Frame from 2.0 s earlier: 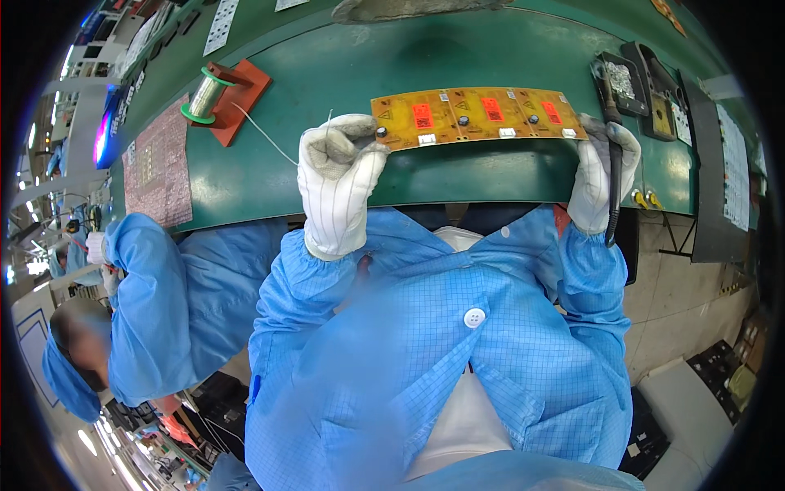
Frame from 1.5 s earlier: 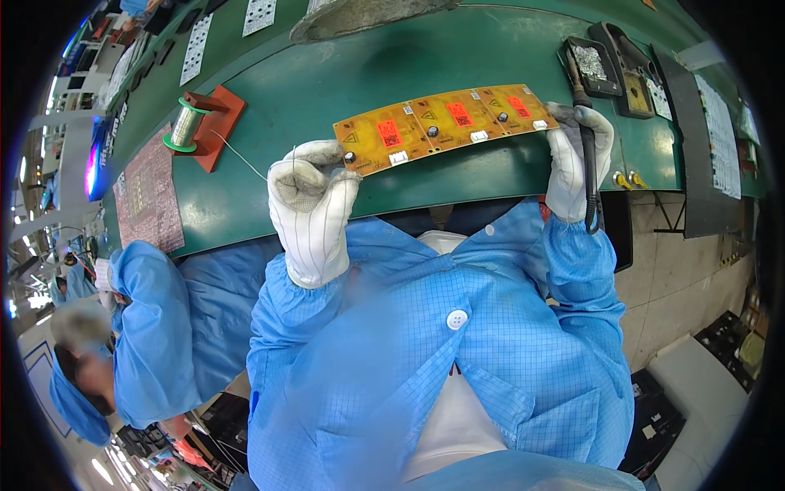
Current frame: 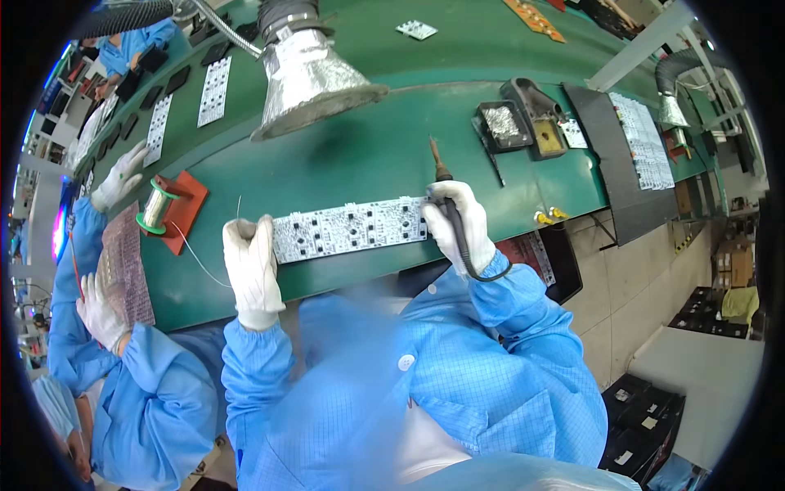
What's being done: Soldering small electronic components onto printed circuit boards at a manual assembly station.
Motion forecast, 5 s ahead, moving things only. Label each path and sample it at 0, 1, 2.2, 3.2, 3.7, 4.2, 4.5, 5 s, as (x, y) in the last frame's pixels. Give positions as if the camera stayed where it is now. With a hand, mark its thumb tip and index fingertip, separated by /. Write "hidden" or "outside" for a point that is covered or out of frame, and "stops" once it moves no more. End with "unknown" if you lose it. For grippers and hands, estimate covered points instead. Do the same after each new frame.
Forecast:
long three-section circuit board panel: (351, 228) (347, 228) (341, 234) (349, 253) (348, 252) (199, 138) (235, 76) (249, 70)
soldering iron: (449, 203) (443, 193) (460, 200) (466, 214) (491, 197) (535, 175) (524, 175) (518, 179)
solder wire strand: (211, 275) (201, 271) (260, 240) (216, 214) (219, 219) (201, 223) (228, 142) hidden
left hand: (267, 218)/(260, 226) (227, 205)/(240, 204) (384, 234)/(373, 231) (381, 245)/(382, 225) (377, 240)/(378, 221) (165, 120)/(160, 108) (211, 45)/(206, 46) (206, 29)/(205, 40)
right hand: (427, 206)/(434, 188) (419, 207)/(423, 188) (448, 200)/(445, 196) (455, 222)/(449, 208) (488, 201)/(484, 187) (526, 169)/(529, 157) (518, 174)/(523, 163) (509, 181)/(517, 173)

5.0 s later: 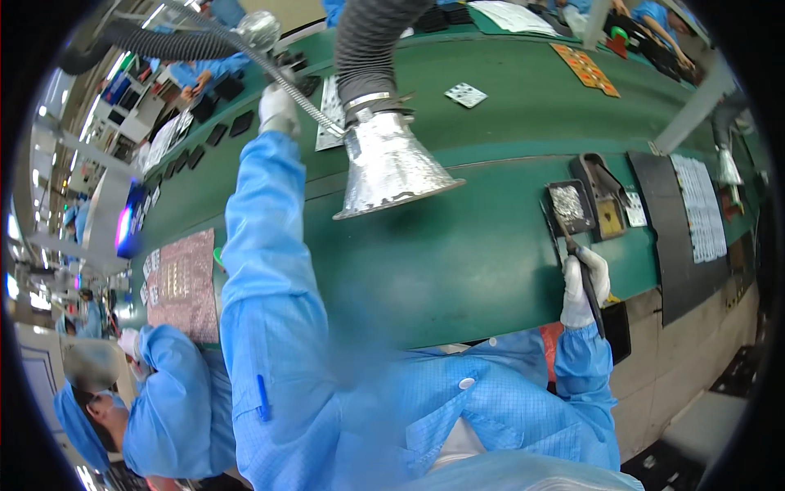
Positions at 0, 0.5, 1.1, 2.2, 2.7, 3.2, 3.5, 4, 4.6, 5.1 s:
small square circuit board: (465, 95) (465, 95) (454, 95) (455, 122) (503, 119) (464, 276) (458, 262) (455, 266) stops
soldering iron: (579, 260) (580, 215) (470, 94) (478, 107) (530, 121) (505, 254) (512, 243) (519, 244) stops
solder wire strand: hidden hidden (336, 286) (340, 280) (339, 274) (317, 279) (314, 282) (322, 291) (329, 291) (328, 289)
left hand: (285, 73)/(285, 82) (280, 241)/(293, 246) (457, 291)/(443, 282) (457, 259)/(439, 253) (453, 258)/(453, 248) (440, 257)/(440, 249) (433, 263)/(428, 249) (433, 275)/(420, 264) (433, 286)/(417, 271) (429, 286)/(410, 272)
right hand: (571, 262)/(578, 254) (559, 204)/(560, 193) (457, 109)/(473, 88) (455, 131)/(468, 116) (517, 115)/(531, 102) (495, 253)/(496, 239) (495, 239)/(504, 223) (493, 255)/(511, 229) stops

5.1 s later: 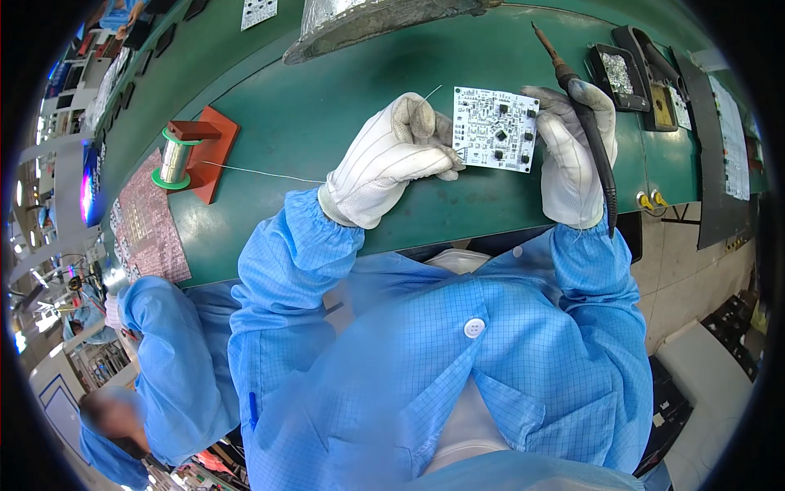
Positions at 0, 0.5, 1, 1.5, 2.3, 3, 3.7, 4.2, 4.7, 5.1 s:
soldering iron: (580, 108) (581, 108) (580, 106) (578, 105) (560, 104) (572, 106) stops
left hand: (448, 157)/(417, 136) (449, 170)/(422, 146) (449, 165)/(417, 135) (448, 167)/(416, 137) (449, 159)/(422, 135) (457, 156)/(432, 141) (458, 154)/(426, 145) stops
right hand: (545, 117)/(569, 83) (545, 117)/(567, 81) (548, 117)/(566, 79) (544, 114)/(565, 79) (531, 111)/(540, 81) (546, 121)/(554, 83) stops

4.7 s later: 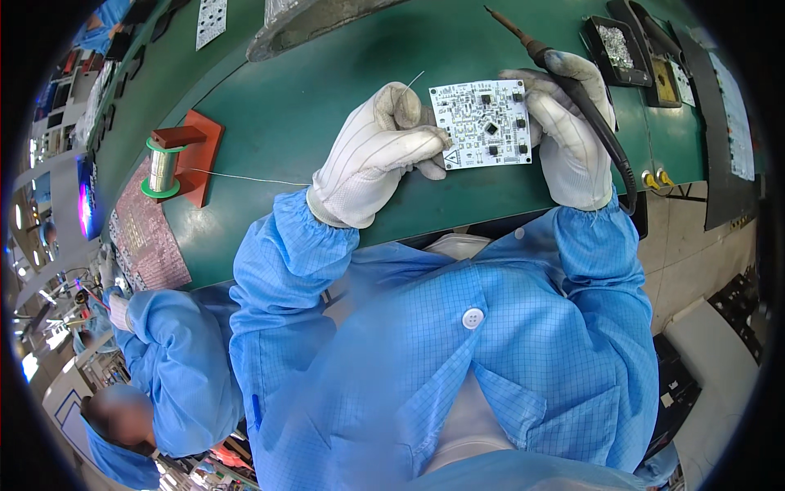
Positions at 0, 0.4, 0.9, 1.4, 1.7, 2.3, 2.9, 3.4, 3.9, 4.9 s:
small square circuit board: (482, 123) (483, 124) (484, 124) (484, 123) (485, 122) (483, 120) (485, 106) (478, 100) (478, 102) (459, 102)
soldering iron: (565, 81) (566, 81) (568, 82) (569, 82) (570, 82) (567, 80) (572, 83) (571, 80) (566, 78) (558, 102)
solder wire strand: (282, 182) (281, 183) (281, 183) (282, 183) (282, 183) (281, 183) (294, 169) (296, 162) (296, 164) (266, 176)
left hand: (442, 135)/(417, 130) (444, 136)/(413, 131) (445, 136)/(416, 128) (447, 135)/(406, 132) (446, 135)/(407, 132) (443, 132)/(405, 129) (437, 128)/(398, 118) (432, 126)/(398, 118) (437, 124)/(402, 114) (438, 107)/(416, 104)
right hand: (539, 98)/(546, 57) (540, 96)/(546, 56) (540, 98)/(547, 56) (540, 95)/(549, 55) (540, 95)/(549, 57) (538, 94)/(546, 54) (532, 99)/(554, 59) (530, 101)/(555, 59) (529, 99)/(550, 58) (517, 97)/(526, 63)

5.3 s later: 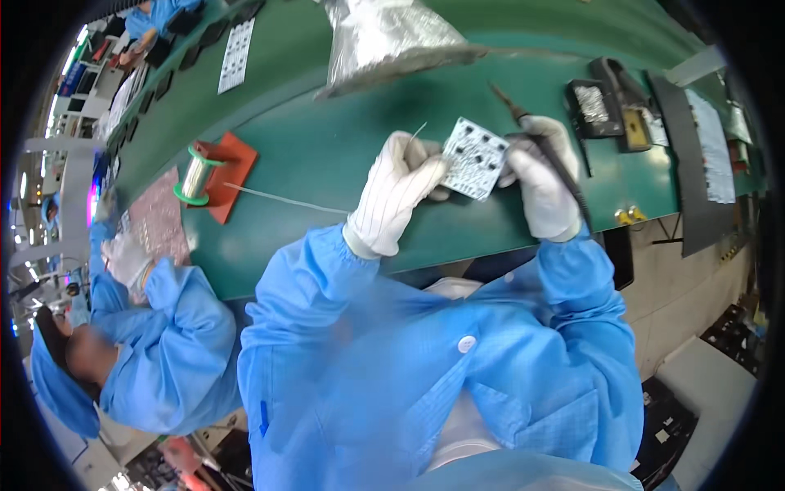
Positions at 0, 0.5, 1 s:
small square circuit board: (472, 158) (476, 174) (475, 176)
left hand: (443, 164)/(421, 167) (445, 181)/(423, 170) (440, 179)/(429, 170)

